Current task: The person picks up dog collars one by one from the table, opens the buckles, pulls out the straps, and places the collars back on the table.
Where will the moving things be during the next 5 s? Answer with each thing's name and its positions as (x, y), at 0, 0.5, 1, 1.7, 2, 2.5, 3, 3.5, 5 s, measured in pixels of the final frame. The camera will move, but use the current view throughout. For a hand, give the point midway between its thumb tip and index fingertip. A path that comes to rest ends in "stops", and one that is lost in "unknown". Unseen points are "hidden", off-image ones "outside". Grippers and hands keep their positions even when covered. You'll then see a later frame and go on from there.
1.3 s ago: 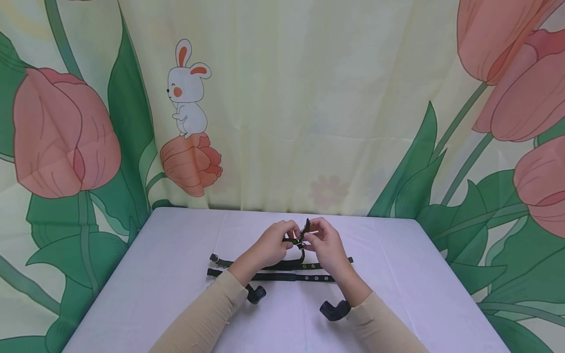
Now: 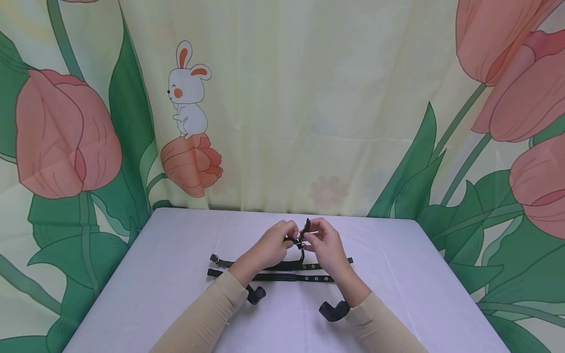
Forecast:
left hand: (297, 243) (298, 243) (300, 242) (299, 244) (298, 243) (298, 240) (295, 236) (293, 236) (286, 237)
right hand: (307, 231) (307, 231) (308, 230) (307, 231) (304, 233) (300, 234) (303, 237) (304, 239) (299, 240)

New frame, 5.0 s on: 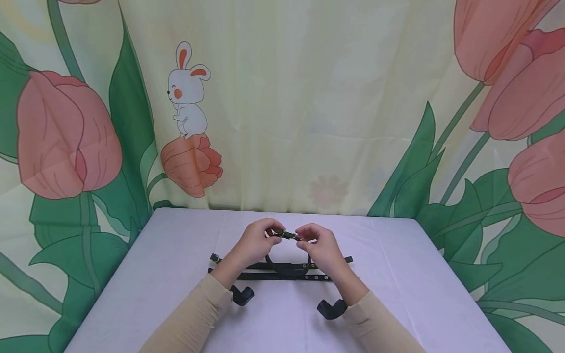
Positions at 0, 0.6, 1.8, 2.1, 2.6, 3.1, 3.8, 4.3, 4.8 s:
black dog collar with metal eyelets: (288, 269) (286, 268) (283, 268) (281, 269) (280, 269) (278, 275) (276, 276) (277, 280) (275, 282)
left hand: (286, 237) (280, 234) (263, 230) (259, 232) (250, 233) (242, 236) (235, 242) (228, 253) (223, 262)
right hand: (299, 239) (302, 239) (313, 237) (316, 237) (321, 241) (330, 244) (343, 247) (348, 252) (353, 258)

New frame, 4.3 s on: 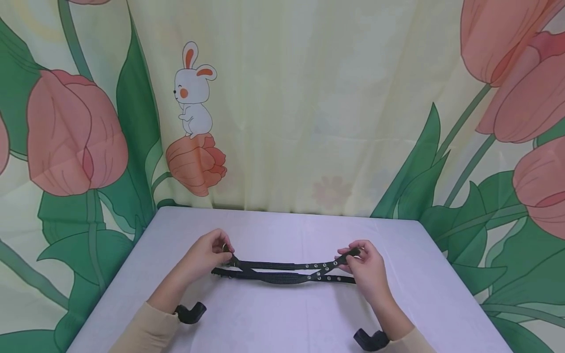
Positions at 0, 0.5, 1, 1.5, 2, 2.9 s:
black dog collar with metal eyelets: (281, 279) (278, 281) (278, 286) (278, 291) stops
left hand: (232, 252) (227, 261) (222, 266) (218, 272) (211, 274) (206, 276)
right hand: (352, 253) (356, 259) (357, 270) (357, 276) (359, 279) (364, 283)

